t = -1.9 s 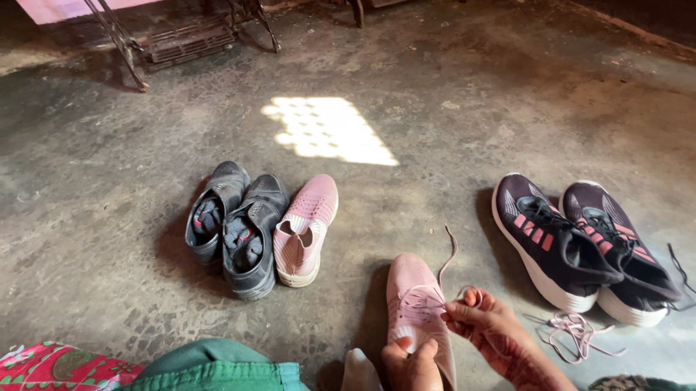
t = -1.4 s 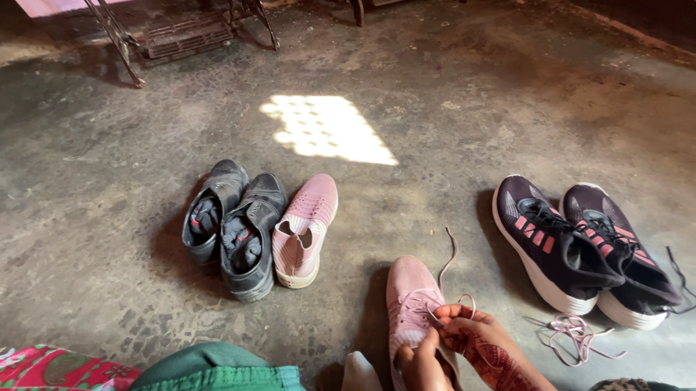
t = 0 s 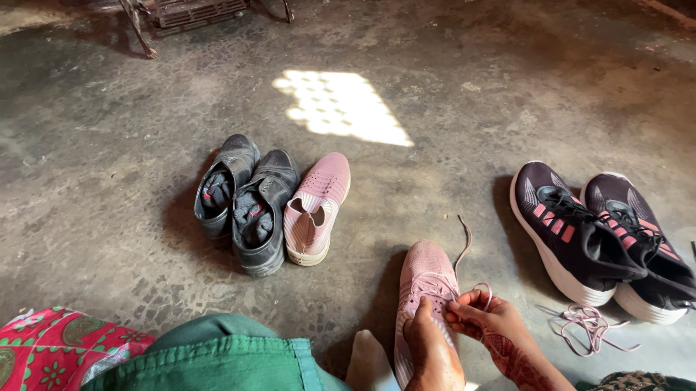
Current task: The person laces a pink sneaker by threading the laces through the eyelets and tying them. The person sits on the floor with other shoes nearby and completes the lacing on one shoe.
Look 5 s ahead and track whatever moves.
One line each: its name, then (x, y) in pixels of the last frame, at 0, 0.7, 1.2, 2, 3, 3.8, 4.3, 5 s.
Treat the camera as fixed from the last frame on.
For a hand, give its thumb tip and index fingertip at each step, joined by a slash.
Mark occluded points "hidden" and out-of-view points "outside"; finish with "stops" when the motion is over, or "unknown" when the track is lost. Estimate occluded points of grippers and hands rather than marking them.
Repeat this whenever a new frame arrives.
left hand: (421, 299)/(443, 298) (415, 299)/(434, 296) (415, 299)/(436, 295) (414, 302)/(437, 297) (417, 306)/(436, 305) (429, 307)/(429, 312) (432, 308)/(429, 315) (425, 306)/(430, 306)

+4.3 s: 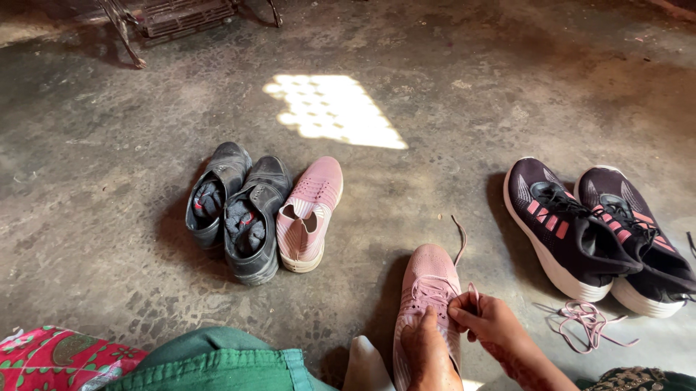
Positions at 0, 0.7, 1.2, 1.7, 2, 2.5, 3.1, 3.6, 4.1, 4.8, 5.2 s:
left hand: (427, 310)/(425, 316) (420, 307)/(425, 307) (422, 306)/(427, 306) (424, 305)/(429, 304) (421, 303)/(427, 303) (423, 301)/(430, 299) (424, 302)/(430, 300) (429, 302)/(434, 299) (424, 301)/(429, 296) (418, 301)/(421, 295) (417, 302)/(420, 295)
right hand: (448, 310)/(447, 312) (447, 305)/(447, 304) (456, 312)/(453, 306) (447, 321)/(447, 309) (444, 311)/(455, 290) (445, 309)/(456, 284) (444, 315)/(455, 283) (475, 289)/(504, 272) (440, 299)/(446, 295) (499, 250)/(491, 255) (552, 218)/(540, 222)

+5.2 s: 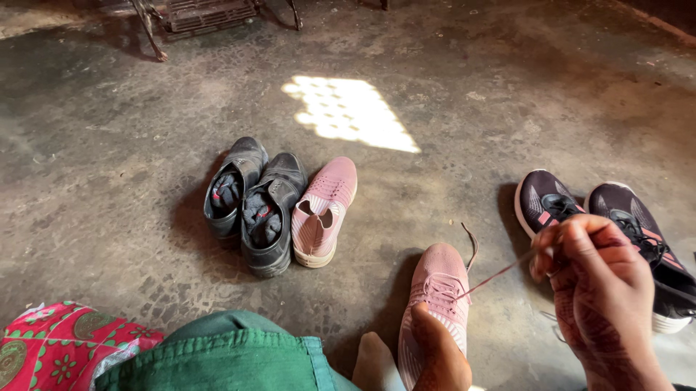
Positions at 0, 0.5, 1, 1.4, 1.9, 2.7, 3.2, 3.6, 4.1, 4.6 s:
pink shoelace: (461, 294) (443, 297) (450, 290) (452, 284) (449, 290) (448, 287) (453, 304) (452, 301) (449, 303) (445, 303)
left hand: (423, 302)/(426, 296) (424, 303)/(427, 295) (446, 308)/(449, 300) (447, 284)/(447, 273) (423, 253)/(415, 264) (427, 284)/(429, 287) (434, 302)/(443, 303) (435, 302)/(444, 302) (431, 305)/(442, 305) (434, 302)/(433, 303)
right hand: (565, 224)/(554, 227) (444, 285)/(442, 271) (480, 296)/(490, 297) (481, 283)/(478, 273) (490, 286)/(488, 291) (527, 275)/(509, 270) (470, 311)/(473, 314) (468, 315)/(473, 315) (459, 319)/(461, 319) (454, 311)/(451, 318)

